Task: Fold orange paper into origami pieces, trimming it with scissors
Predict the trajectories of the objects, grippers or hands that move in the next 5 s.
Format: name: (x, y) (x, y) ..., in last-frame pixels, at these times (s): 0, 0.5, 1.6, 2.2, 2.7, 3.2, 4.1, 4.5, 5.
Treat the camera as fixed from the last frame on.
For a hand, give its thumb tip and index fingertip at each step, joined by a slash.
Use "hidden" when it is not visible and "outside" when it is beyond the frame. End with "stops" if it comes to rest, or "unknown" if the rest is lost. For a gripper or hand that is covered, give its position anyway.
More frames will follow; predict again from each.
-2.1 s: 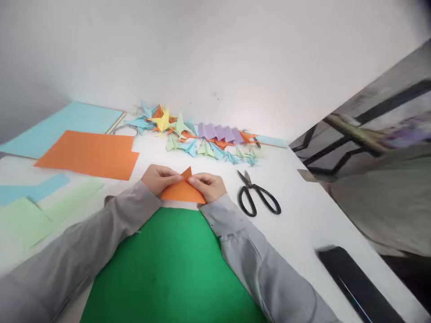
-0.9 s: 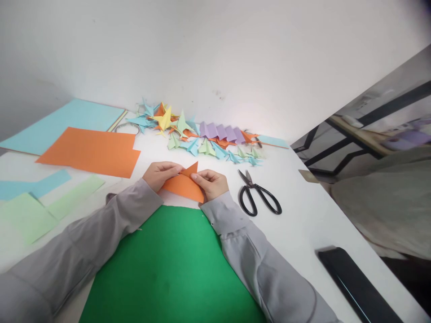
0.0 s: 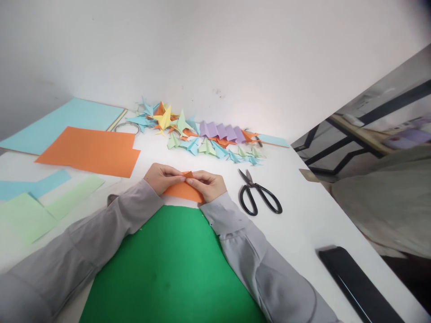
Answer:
right hand: (187, 178)/(187, 177) (189, 174)/(189, 177) (188, 176)/(195, 176) (188, 177)/(195, 176) (195, 170)/(195, 175) (194, 170)/(194, 175) (189, 177)/(189, 179) stops

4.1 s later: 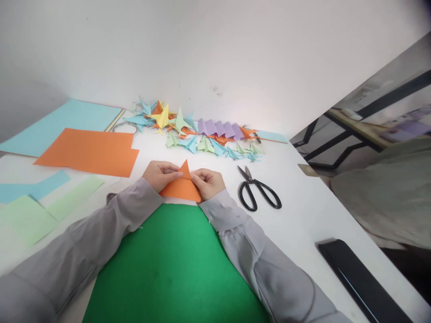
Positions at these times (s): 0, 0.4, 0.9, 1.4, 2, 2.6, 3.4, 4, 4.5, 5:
folded orange origami paper: (183, 186) (182, 187) (183, 188) (182, 186) (183, 188) (184, 191) (184, 189) (185, 191) (187, 195) (188, 194)
left hand: (187, 176)/(181, 172) (187, 176)/(181, 171) (188, 175)/(182, 174) (185, 166)/(183, 172) (188, 181)/(181, 173) (192, 177)/(187, 177) (190, 180)/(184, 180) (192, 184)/(182, 185) (193, 188)/(185, 188) (192, 181)/(184, 185)
right hand: (188, 175)/(189, 177) (188, 176)/(188, 176) (187, 174)/(188, 177) (186, 176)/(189, 177) (185, 178)/(189, 178) (183, 181)/(189, 180) (187, 179)/(191, 178) (190, 173)/(191, 183) (184, 181)/(186, 193) (184, 184)/(184, 189)

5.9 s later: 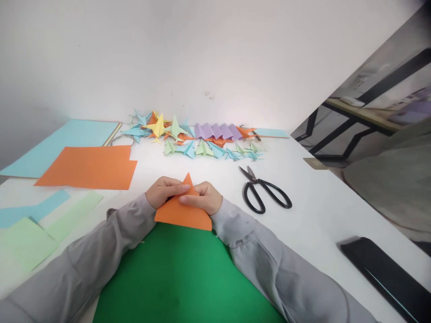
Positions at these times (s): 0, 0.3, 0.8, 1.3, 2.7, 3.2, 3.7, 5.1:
folded orange origami paper: (186, 208) (189, 206) (193, 209) (194, 207) (190, 213) (187, 201) (189, 207) (190, 179)
left hand: (192, 186)/(184, 199) (193, 191)/(189, 200) (194, 195)/(192, 203) (191, 189)/(180, 201) (193, 191)/(174, 202) (188, 185)/(181, 196) (194, 201)/(190, 203) (183, 178)/(186, 177)
right hand: (179, 200)/(185, 206) (188, 190)/(189, 204) (193, 190)/(190, 203) (194, 185)/(194, 201) (183, 202)/(183, 206) unknown

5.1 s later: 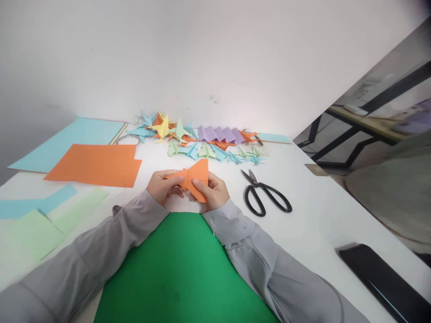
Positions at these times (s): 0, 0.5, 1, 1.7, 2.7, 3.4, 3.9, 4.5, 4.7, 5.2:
folded orange origami paper: (194, 179) (195, 180) (196, 179) (196, 176) (196, 183) (194, 185) (194, 186) (191, 187) (192, 196) (192, 201)
left hand: (188, 178)/(189, 177) (188, 181)/(190, 173) (192, 195)/(192, 172) (190, 179)/(188, 174) (191, 182)/(187, 185) (192, 184)/(185, 187) (192, 184)/(185, 187) (191, 183)/(185, 183) (193, 191)/(184, 190) (192, 183)/(183, 188)
right hand: (192, 180)/(191, 176) (192, 181)/(192, 175) (194, 181)/(195, 177) (210, 174)/(194, 174) (193, 178)/(192, 182) (192, 179)/(193, 184) (194, 179)/(194, 181) (193, 181)/(197, 177) (189, 184)/(193, 188) (186, 186)/(192, 199)

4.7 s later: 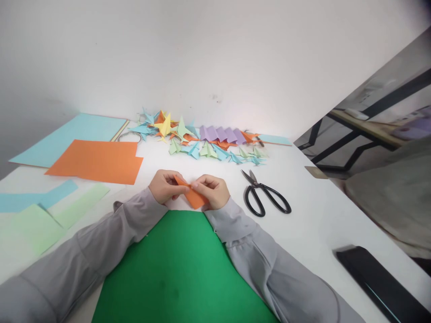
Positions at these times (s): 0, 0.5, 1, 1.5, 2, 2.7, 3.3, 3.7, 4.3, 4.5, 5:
folded orange origami paper: (193, 194) (193, 199) (194, 194) (194, 188) (193, 194) (193, 194) (195, 190) (194, 189) (195, 188) stops
left hand: (194, 189)/(185, 188) (194, 181)/(184, 186) (196, 182)/(187, 189) (196, 176)/(191, 184) (200, 183)/(188, 187) (198, 185)/(187, 193) (199, 193)/(186, 199) (199, 193)/(185, 199) (199, 185)/(189, 195) (197, 182)/(192, 190) (198, 186)/(189, 194)
right hand: (190, 183)/(194, 187) (188, 184)/(193, 197) (191, 180)/(194, 192) (194, 176)/(192, 187) (192, 178)/(197, 193) (191, 179)/(196, 191) (195, 176)/(198, 188) (194, 176)/(196, 188) (196, 177)/(197, 188) (195, 177)/(197, 189) (200, 174)/(200, 185)

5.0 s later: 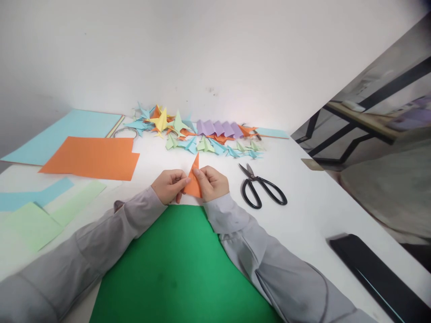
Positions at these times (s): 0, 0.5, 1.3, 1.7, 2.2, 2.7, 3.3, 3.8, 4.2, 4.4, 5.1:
folded orange origami paper: (193, 180) (195, 181) (180, 171) (181, 175) (182, 177) (183, 181) (184, 175) (185, 176) (184, 176) (183, 176) (181, 176)
left hand: (195, 180)/(186, 188) (196, 179)/(188, 186) (189, 173)/(184, 169) (188, 176)/(186, 176) (191, 178)/(187, 177) (188, 180)/(184, 179) (190, 175)/(187, 173) (190, 176)/(187, 174) (189, 174)/(186, 175) (188, 172)/(184, 173) (188, 174)/(183, 172)
right hand: (196, 168)/(197, 180) (195, 168)/(197, 179) (189, 173)/(190, 175) (187, 176)/(188, 173) (187, 176)/(189, 176) (187, 176)/(190, 181) (188, 174)/(190, 177) (187, 176)/(189, 177) (186, 175)/(189, 178) (189, 173)/(193, 175) (187, 175)/(190, 178)

